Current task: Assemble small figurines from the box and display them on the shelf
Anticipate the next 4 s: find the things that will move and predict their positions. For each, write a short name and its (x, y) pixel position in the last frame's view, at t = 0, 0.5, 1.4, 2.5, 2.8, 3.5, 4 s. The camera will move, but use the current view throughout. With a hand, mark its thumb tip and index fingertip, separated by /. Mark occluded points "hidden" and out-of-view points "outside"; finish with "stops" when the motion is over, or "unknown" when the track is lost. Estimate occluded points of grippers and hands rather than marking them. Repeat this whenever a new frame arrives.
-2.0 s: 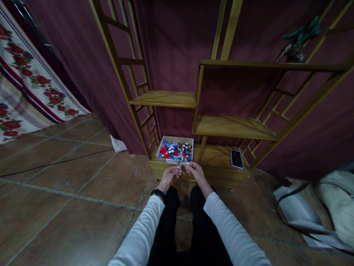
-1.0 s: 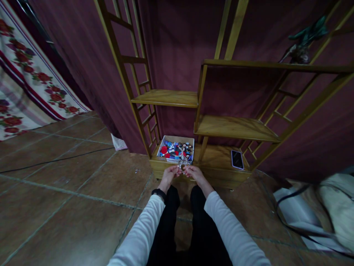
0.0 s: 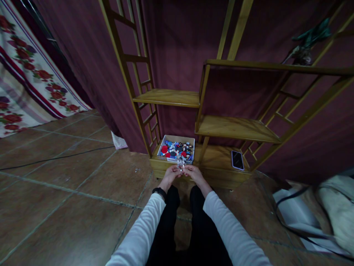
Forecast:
small silver-white figurine: (181, 164) (181, 163) (183, 161) (187, 163) stops
left hand: (184, 172)/(182, 169) (183, 171)/(180, 167) (181, 170)/(177, 166) (179, 166)/(180, 168) (181, 169)/(182, 170) (184, 171)/(184, 170) (181, 168)/(179, 168)
right hand: (183, 170)/(182, 169) (183, 170)/(181, 169) (183, 170)/(182, 167) (188, 167)/(187, 168) (189, 166)/(188, 166) (184, 168)/(184, 167) (186, 168)/(185, 167)

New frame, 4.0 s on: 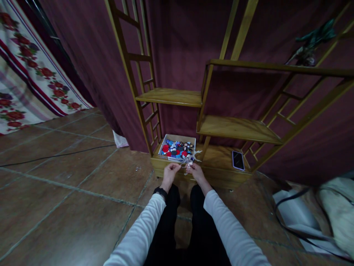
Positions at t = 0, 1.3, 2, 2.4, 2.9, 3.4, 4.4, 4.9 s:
small silver-white figurine: (189, 160) (184, 161) (184, 162) (185, 161) (185, 161) (183, 161) stops

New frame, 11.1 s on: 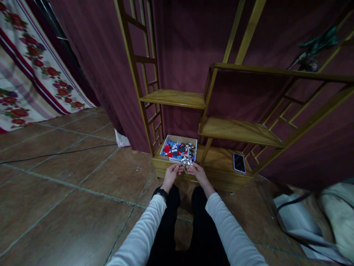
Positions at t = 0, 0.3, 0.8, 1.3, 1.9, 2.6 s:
left hand: (180, 165)/(181, 166) (181, 166)/(181, 167) (181, 166)/(182, 167) (182, 168)/(183, 167) (184, 171)/(185, 170) (186, 171)/(185, 170)

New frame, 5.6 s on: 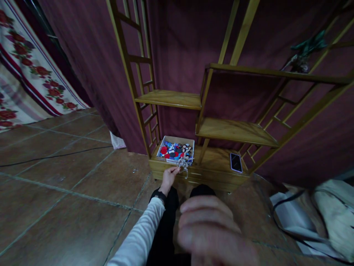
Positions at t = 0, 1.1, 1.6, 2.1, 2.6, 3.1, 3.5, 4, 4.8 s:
left hand: (181, 169)/(181, 169) (177, 167)/(179, 168) (184, 171)/(185, 173) (183, 172)/(183, 172) (182, 171)/(182, 171) (182, 172)/(182, 170) (183, 172)/(179, 164) (183, 172)/(180, 167) (183, 176)/(185, 167)

